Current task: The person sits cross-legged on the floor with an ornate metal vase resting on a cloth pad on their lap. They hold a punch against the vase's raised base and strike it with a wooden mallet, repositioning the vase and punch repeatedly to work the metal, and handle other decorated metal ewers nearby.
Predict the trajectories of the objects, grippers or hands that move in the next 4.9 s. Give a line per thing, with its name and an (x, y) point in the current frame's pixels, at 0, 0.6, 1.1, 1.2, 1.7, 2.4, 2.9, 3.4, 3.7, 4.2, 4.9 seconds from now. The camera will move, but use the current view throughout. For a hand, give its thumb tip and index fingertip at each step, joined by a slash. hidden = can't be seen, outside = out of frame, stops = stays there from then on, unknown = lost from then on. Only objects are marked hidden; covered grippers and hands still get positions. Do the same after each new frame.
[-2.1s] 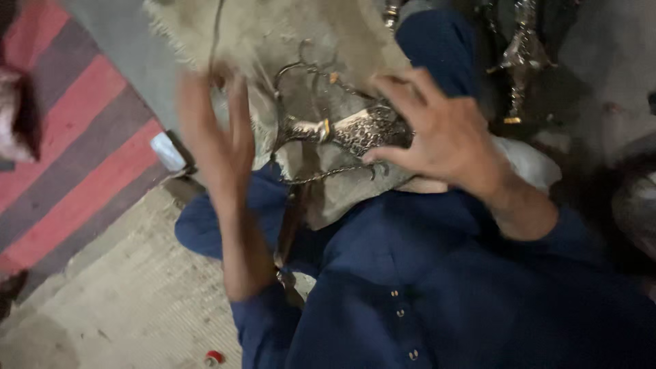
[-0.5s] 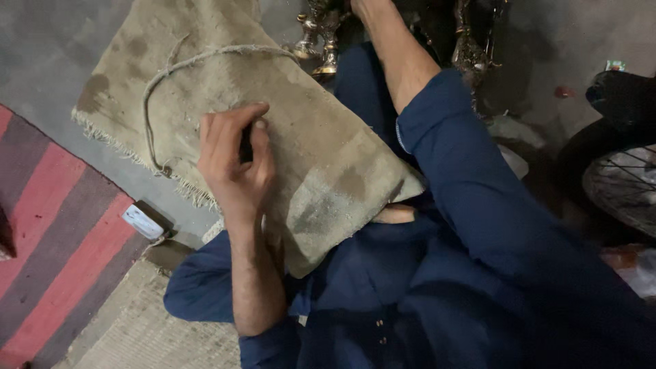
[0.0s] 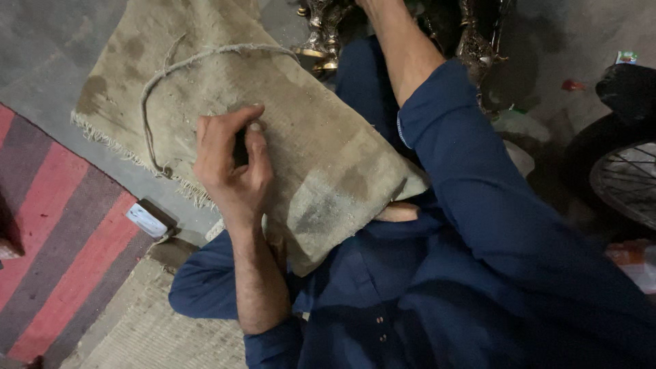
ornate two-handled metal vase: (476, 49) (476, 49) (476, 49) (475, 53) (471, 71) (469, 93) (473, 96) (498, 111) (477, 118) (388, 168) (323, 190)
left hand: (251, 129)/(254, 112) (254, 131)/(256, 118) (248, 141)/(252, 127) (250, 144)/(253, 129) (385, 280)/(393, 276) outside outside (418, 350)/(451, 338) (323, 265)/(340, 241) (265, 235)/(242, 214) (202, 211)/(192, 206)

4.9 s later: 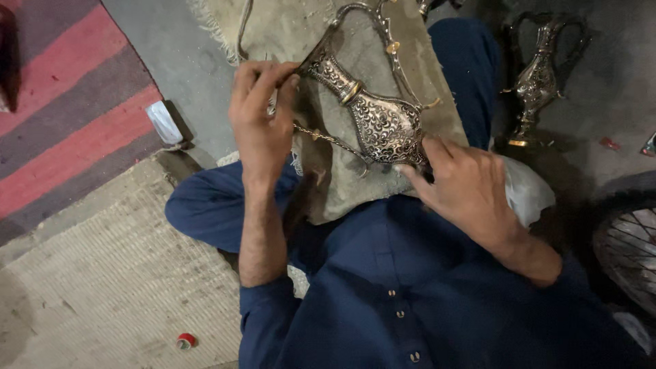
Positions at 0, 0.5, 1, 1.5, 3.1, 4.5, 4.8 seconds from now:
ornate two-handled metal vase: (384, 127) (381, 133) (373, 118) (361, 107) (376, 129) (356, 113) (380, 180)
grey rope cord: (245, 26) (289, 48) (343, 77) (418, 115) (354, 106) (342, 92) (340, 103)
left hand: (292, 80)/(290, 66) (252, 27)/(239, 27) (324, 106)/(327, 65) (370, 171)/(387, 121) (396, 204)/(403, 185) (375, 195)/(383, 174) (357, 204)/(360, 185)
right hand: (404, 169)/(428, 152) (396, 174)/(430, 165) (383, 165)/(419, 152) (385, 158)/(399, 146) (400, 64)/(402, 46) (420, 68)/(423, 59) (451, 27)/(456, 17)

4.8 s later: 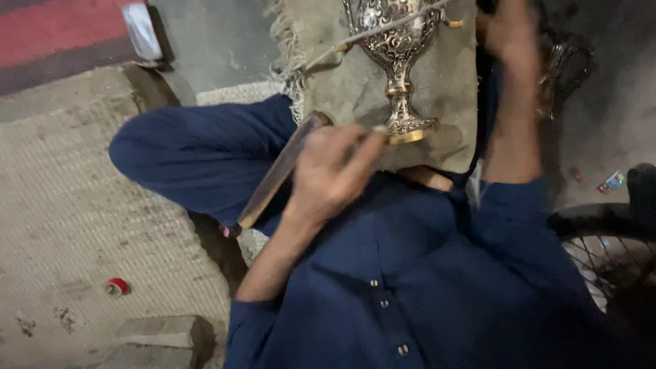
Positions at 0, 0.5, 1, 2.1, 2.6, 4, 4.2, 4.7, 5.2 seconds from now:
wooden mallet stick: (279, 172) (264, 145) (189, 170) (283, 105) (275, 85) (299, 145) stops
metal punch with red tip: hidden (466, 68) (389, 77) (380, 90) (376, 89) hidden outside outside outside
left hand: (359, 158)/(373, 134) (277, 170)/(263, 156) (296, 151)/(267, 147) (288, 148)/(262, 109) (275, 131)/(262, 87) (287, 182)/(284, 137) (299, 177)/(298, 134) (301, 166)/(297, 134) (296, 171)/(289, 145)
right hand: (484, 11)/(491, 3) (470, 58)/(477, 37) (393, 92)/(387, 80) (392, 96)/(387, 78) (387, 99)/(381, 77) unknown

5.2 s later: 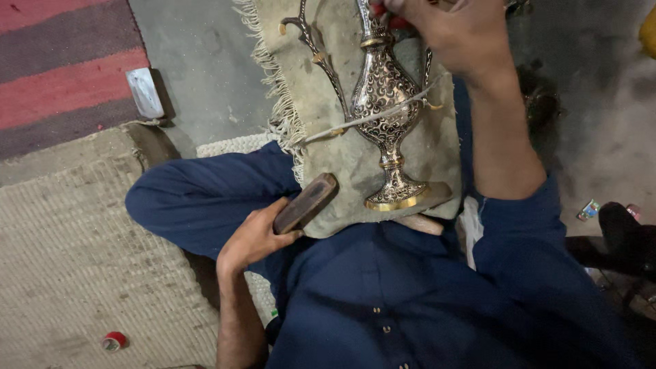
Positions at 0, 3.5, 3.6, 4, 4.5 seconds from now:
wooden mallet stick: (304, 203) (291, 49) (294, 40) (329, 12) (332, 8)
metal punch with red tip: (387, 14) hidden hidden (425, 33) (417, 32)
left hand: (300, 234)/(292, 208) (264, 92)/(273, 8) (260, 83)/(276, 5) (298, 45)/outside (292, 43)/outside

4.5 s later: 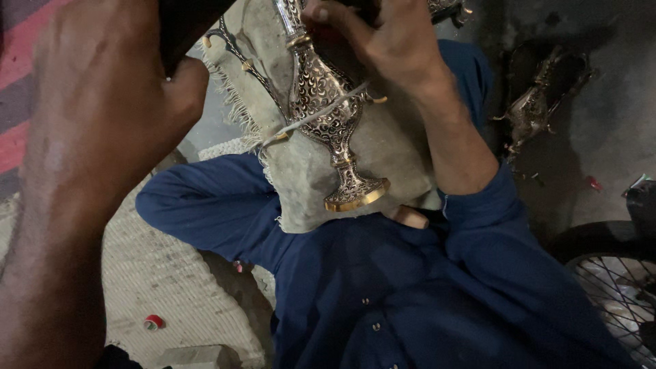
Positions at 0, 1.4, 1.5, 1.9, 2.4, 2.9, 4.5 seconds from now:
ornate two-handled metal vase: (326, 103) (326, 103) (326, 103) (326, 103) (326, 103) (326, 103) (453, 25)
wooden mallet stick: (190, 26) (180, 52) (196, 118) (262, 210) hidden hidden hidden
metal punch with red tip: (324, 23) hidden hidden (418, 103) (412, 111) (416, 201) (437, 178)
grey rope cord: (320, 114) (320, 114) (320, 114) (320, 114) (328, 123) (340, 185) (351, 191)
left hand: (161, 67)/(153, 11) (150, 125)/(142, 64) (184, 170)/(177, 125) (251, 223)/(245, 185) (277, 166)/(269, 140) (287, 206)/(278, 196) outside

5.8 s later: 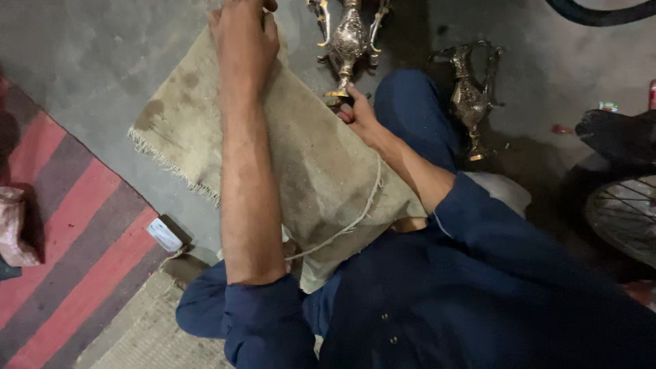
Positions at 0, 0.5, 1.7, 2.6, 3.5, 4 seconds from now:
ornate two-handled metal vase: (348, 39) (351, 53) hidden hidden hidden hidden
ornate two-handled metal vase: (469, 103) (469, 103) (521, 130) (284, 185) (287, 198) (287, 198)
grey rope cord: (359, 219) (359, 219) (373, 211) (355, 268) (340, 189) (302, 143)
left hand: (266, 18)/(268, 9) (239, 6)/outside (333, 258)/(328, 248) (351, 288)/(348, 284) (312, 238)/(301, 239) (257, 218)/(249, 214)
right hand: (344, 76)/(344, 91) (345, 105)/(333, 118) (529, 182)/(557, 174) (316, 224)/(333, 198) (376, 141)/(375, 134) (359, 88)/(363, 74)

